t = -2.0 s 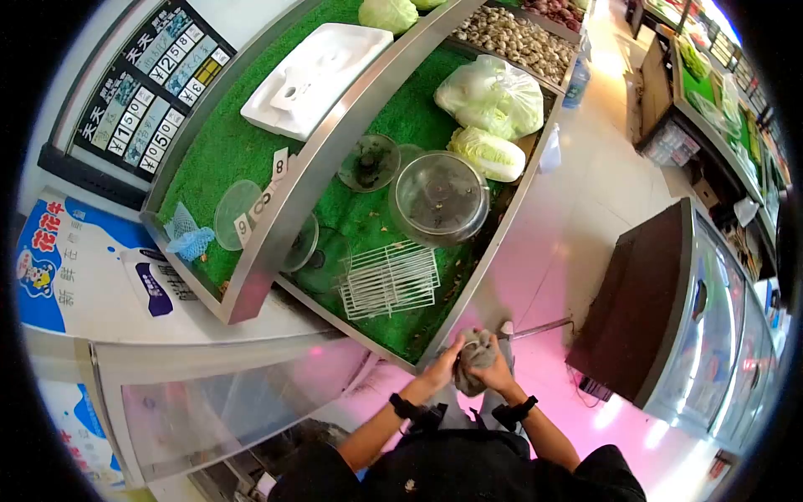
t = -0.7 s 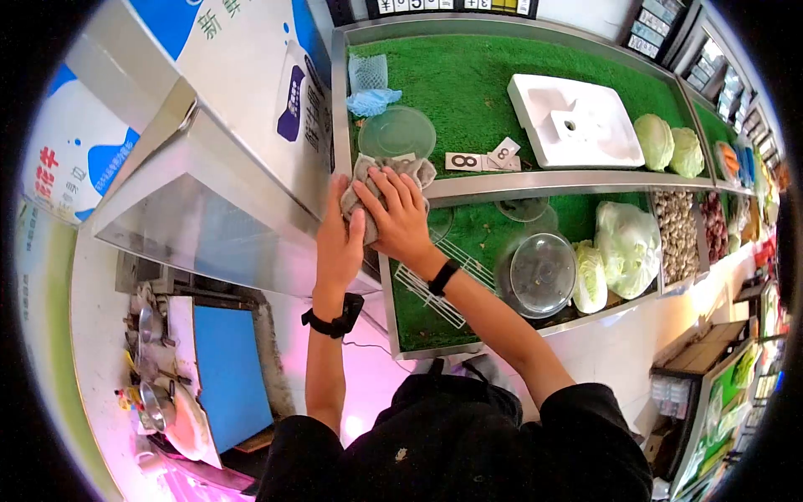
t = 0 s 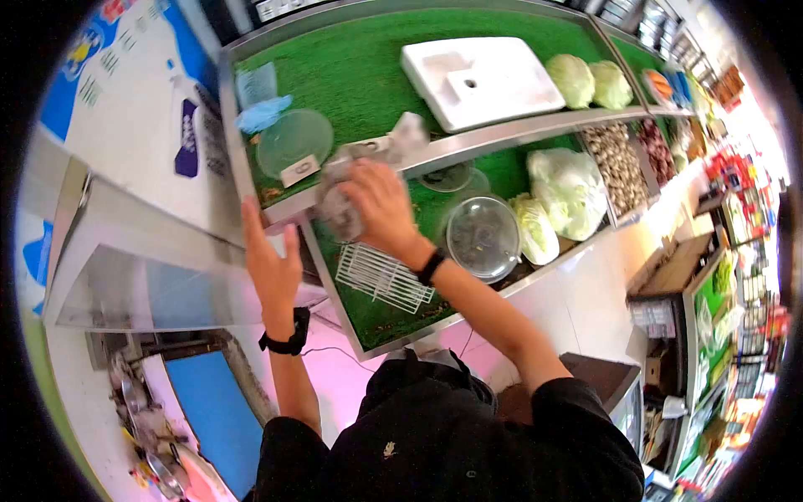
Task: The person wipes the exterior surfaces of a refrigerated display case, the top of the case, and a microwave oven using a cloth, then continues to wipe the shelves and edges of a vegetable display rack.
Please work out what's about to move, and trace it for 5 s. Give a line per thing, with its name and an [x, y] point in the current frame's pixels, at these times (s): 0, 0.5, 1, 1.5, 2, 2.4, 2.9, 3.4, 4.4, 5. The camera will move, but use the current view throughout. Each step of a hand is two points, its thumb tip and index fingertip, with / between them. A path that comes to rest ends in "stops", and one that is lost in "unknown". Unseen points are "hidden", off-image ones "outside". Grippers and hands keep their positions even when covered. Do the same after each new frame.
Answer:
gray cleaning cloth: [351, 188] [502, 138] [576, 121] [606, 124] [632, 123] [635, 122] [637, 78] [626, 77] [601, 33] [583, 17]
left hand: [287, 223]/[249, 197] [285, 218]/[257, 193] [538, 164]/[533, 131] [610, 131]/[605, 101] [607, 112]/[590, 84] [647, 100]/[644, 81] [633, 92]/[629, 83] [640, 115]/[638, 104] stops
right hand: [361, 211]/[350, 180] [497, 160]/[508, 130] [570, 138]/[583, 119] [604, 137]/[609, 122] [633, 132]/[633, 123] [636, 138]/[638, 120] [635, 81]/[637, 63] [627, 82]/[624, 61] [596, 29]/[599, 18] [578, 14]/[577, 0]

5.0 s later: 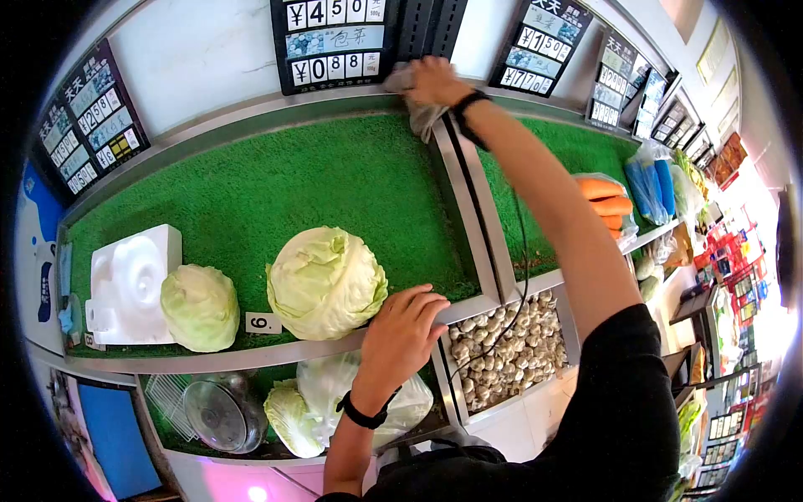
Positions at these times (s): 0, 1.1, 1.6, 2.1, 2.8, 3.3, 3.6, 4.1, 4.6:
gray cleaning cloth: [417, 93] [530, 104] [543, 106] [544, 223] [534, 304] [570, 286] [569, 277] [587, 275] [650, 242]
left hand: [444, 326]/[446, 300] [448, 325]/[447, 300] [452, 325]/[446, 302] [451, 324]/[451, 302] [452, 323]/[452, 300] [548, 290]/[539, 268] [547, 266]/[532, 254] [547, 264]/[525, 260] [538, 259]/[519, 257]
right hand: [394, 90]/[411, 60] [515, 86]/[538, 76] [535, 93]/[549, 88] [546, 246]/[565, 190] [537, 326]/[552, 287] [560, 294]/[583, 266] [566, 285]/[578, 265] [582, 283]/[598, 263] [644, 253]/[657, 234]

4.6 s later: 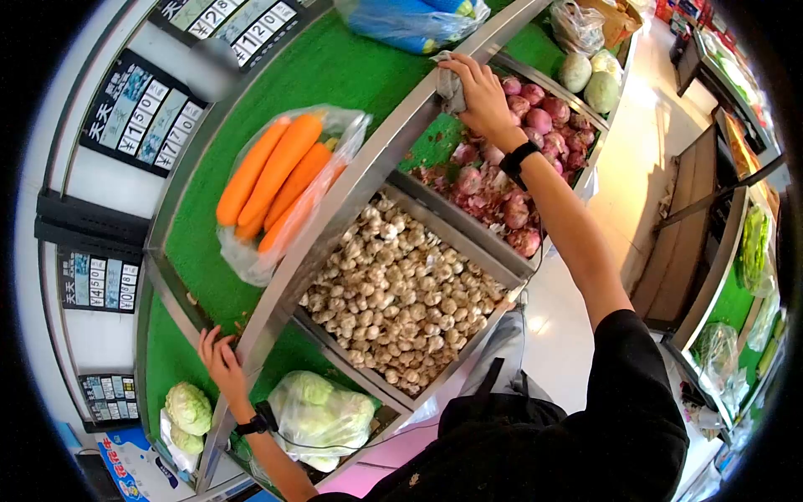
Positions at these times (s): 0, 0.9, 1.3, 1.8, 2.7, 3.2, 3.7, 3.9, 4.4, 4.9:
gray cleaning cloth: [449, 83] [448, 80] [533, 5] [503, 19] outside outside outside outside outside outside
left hand: [224, 340]/[229, 336] [405, 153]/[382, 145] [431, 45]/[413, 50] [421, 52]/[400, 70] [422, 51]/[398, 72] [431, 47]/[415, 60] [421, 52]/[408, 65] [413, 62]/[401, 75] [402, 69]/[389, 86] [520, 43]/[515, 33]
right hand: [464, 102]/[441, 65] [461, 93]/[446, 63] [541, 17]/outside [515, 33]/[509, 13] outside outside outside outside outside outside

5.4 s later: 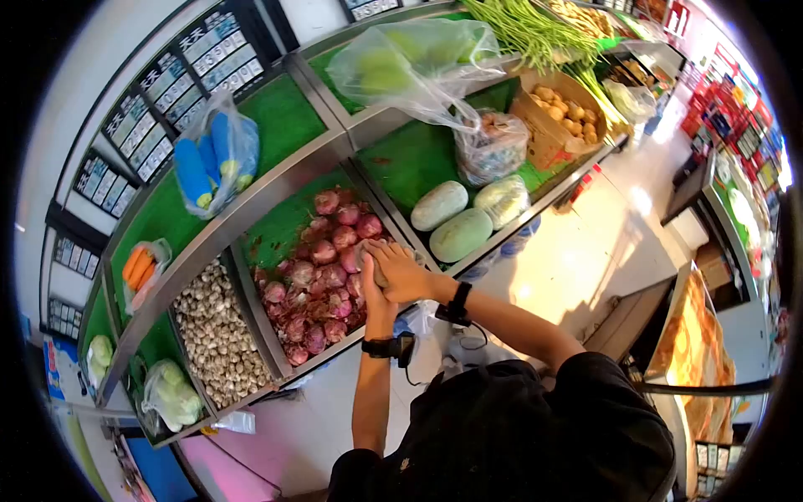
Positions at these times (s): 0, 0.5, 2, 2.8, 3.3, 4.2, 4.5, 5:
gray cleaning cloth: [378, 264] [456, 284] [529, 208] [524, 218] [500, 239] [448, 280] [435, 285] [423, 275]
left hand: [370, 254]/[378, 238] [439, 268]/[455, 261] [483, 287]/[481, 288] [462, 256]/[460, 252] [447, 244]/[446, 243] [421, 278]/[418, 275] [435, 285]/[421, 282] [413, 266]/[403, 264]
right hand: [386, 289]/[370, 242] [470, 271]/[466, 265] [524, 211]/[532, 202] [517, 216]/[527, 214] [491, 242]/[504, 236] [440, 287]/[450, 274] [434, 296]/[436, 282] [444, 285]/[437, 264]

